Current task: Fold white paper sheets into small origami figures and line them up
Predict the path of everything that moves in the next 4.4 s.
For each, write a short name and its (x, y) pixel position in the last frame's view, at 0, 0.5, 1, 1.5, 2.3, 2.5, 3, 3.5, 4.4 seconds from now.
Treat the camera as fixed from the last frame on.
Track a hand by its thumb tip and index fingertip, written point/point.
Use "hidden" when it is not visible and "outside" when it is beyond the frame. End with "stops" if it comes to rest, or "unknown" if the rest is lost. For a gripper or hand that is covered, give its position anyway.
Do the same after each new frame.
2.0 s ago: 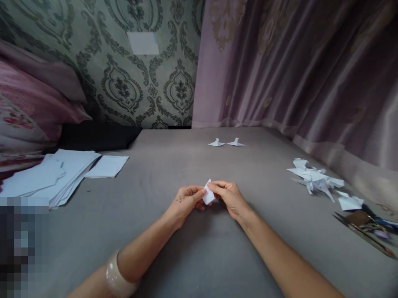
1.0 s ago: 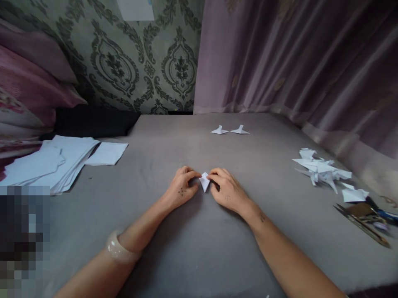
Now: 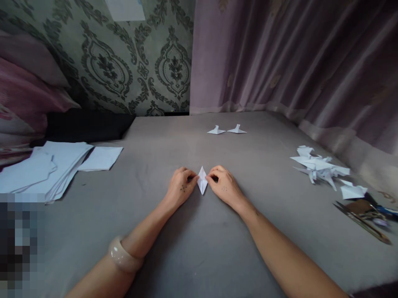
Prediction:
left hand: (197, 177)/(197, 180) (195, 182)/(204, 182) (188, 185)/(200, 183) (187, 182)/(198, 180) (199, 174)/(198, 175) (201, 174)/(197, 175) (202, 176)/(203, 176) (201, 176)/(202, 177) (192, 177)/(194, 171)
right hand: (207, 176)/(207, 181) (211, 177)/(207, 176) (218, 183)/(204, 182) (209, 178)/(208, 181) (208, 177)/(209, 165) (207, 175)/(208, 166) (207, 178)/(208, 168) (205, 177)/(206, 172) (213, 184)/(208, 187)

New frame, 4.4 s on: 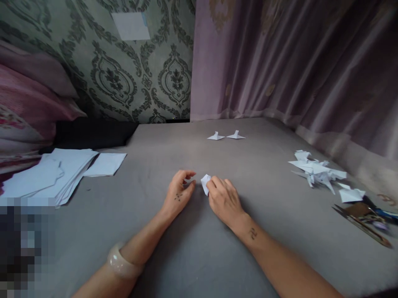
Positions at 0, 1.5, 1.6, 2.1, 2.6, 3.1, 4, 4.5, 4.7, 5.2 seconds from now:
left hand: (193, 182)/(195, 176) (202, 182)/(202, 185) (202, 182)/(201, 185) (203, 181)/(205, 183) (187, 183)/(200, 186) (192, 187)/(204, 187) (200, 185)/(201, 185) (201, 182)/(201, 185) (204, 181)/(204, 184) (204, 179)/(205, 178)
right hand: (213, 188)/(209, 192) (209, 182)/(211, 186) (208, 182)/(211, 186) (211, 182)/(210, 181) (219, 190)/(208, 187) (218, 190)/(206, 188) (215, 182)/(210, 180) (212, 184)/(210, 184) (212, 182)/(213, 181) (217, 178)/(215, 176)

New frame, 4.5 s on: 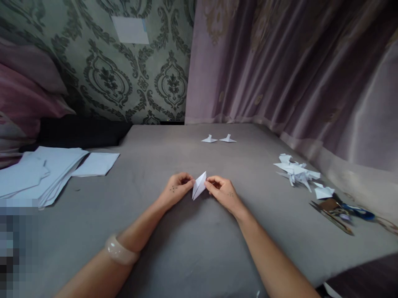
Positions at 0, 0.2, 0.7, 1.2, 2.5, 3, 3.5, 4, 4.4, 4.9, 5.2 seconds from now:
left hand: (196, 181)/(195, 184) (198, 179)/(198, 183) (199, 178)/(200, 176) (201, 180)/(201, 177) (205, 184)/(204, 180) (201, 184)/(202, 181) (198, 186)/(206, 185) (196, 187)/(201, 187) (196, 188)/(201, 189) (204, 185)/(202, 178) (204, 183)/(205, 183)
right hand: (206, 183)/(204, 183) (206, 181)/(206, 180) (211, 177)/(209, 176) (209, 179)/(208, 175) (204, 183)/(205, 174) (201, 191)/(206, 169) (209, 186)/(204, 176) (210, 188)/(204, 178) (211, 188)/(205, 181) (205, 186)/(202, 186) (203, 184)/(201, 186)

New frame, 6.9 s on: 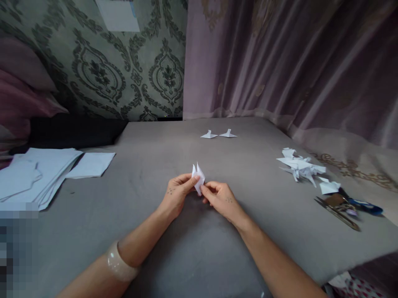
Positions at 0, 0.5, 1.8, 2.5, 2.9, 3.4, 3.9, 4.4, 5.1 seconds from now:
partly folded white origami paper: (198, 179) (205, 183) (204, 184) (201, 182) (195, 182) stops
left hand: (200, 176)/(202, 179) (210, 185)/(210, 182) (210, 186)/(210, 186) (207, 183)/(205, 178) (201, 185)/(194, 180) (195, 177)/(195, 178) (195, 176)/(194, 178) (193, 175)/(190, 178) (196, 176)/(197, 178)
right hand: (201, 185)/(200, 192) (209, 180)/(208, 184) (210, 181)/(208, 185) (207, 178)/(209, 169) (201, 181)/(199, 178) (201, 177)/(196, 176) (201, 175)/(198, 176) (198, 172)/(200, 167) (207, 163)/(207, 156)

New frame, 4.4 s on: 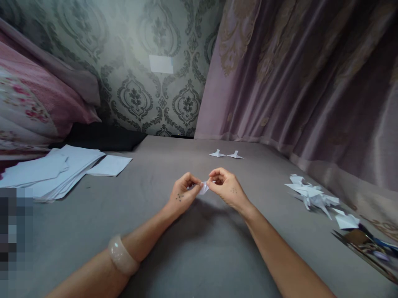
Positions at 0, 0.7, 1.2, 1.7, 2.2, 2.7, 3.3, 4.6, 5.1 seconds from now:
partly folded white origami paper: (204, 188) (202, 188) (207, 194) (203, 198) (203, 199) (203, 199) (203, 199) (207, 196) (205, 194)
left hand: (203, 184)/(200, 187) (206, 184)/(205, 187) (207, 190)/(206, 188) (201, 197)/(204, 191) (198, 199)/(203, 199) (200, 193)/(199, 197) (199, 194)/(202, 199) (209, 206)/(205, 203) (208, 202)/(203, 201)
right hand: (208, 182)/(210, 177) (217, 172)/(217, 167) (209, 190)/(209, 193) (211, 199)/(208, 194) (209, 203)/(205, 200) (209, 196)/(208, 201) (211, 200)/(202, 198) (220, 202)/(212, 200) (215, 205)/(205, 199)

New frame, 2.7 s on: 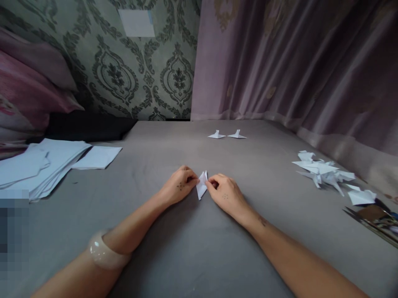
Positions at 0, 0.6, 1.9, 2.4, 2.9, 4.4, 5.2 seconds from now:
left hand: (198, 180)/(198, 184) (197, 181)/(201, 185) (209, 193)/(204, 189) (207, 189)/(203, 188) (205, 188)/(202, 181) (205, 177)/(206, 184) (200, 189)/(205, 188)
right hand: (208, 182)/(208, 187) (210, 186)/(201, 184) (221, 188)/(212, 185) (216, 191)/(205, 185) (213, 186)/(202, 179) (213, 179)/(213, 177) (212, 187)/(204, 186)

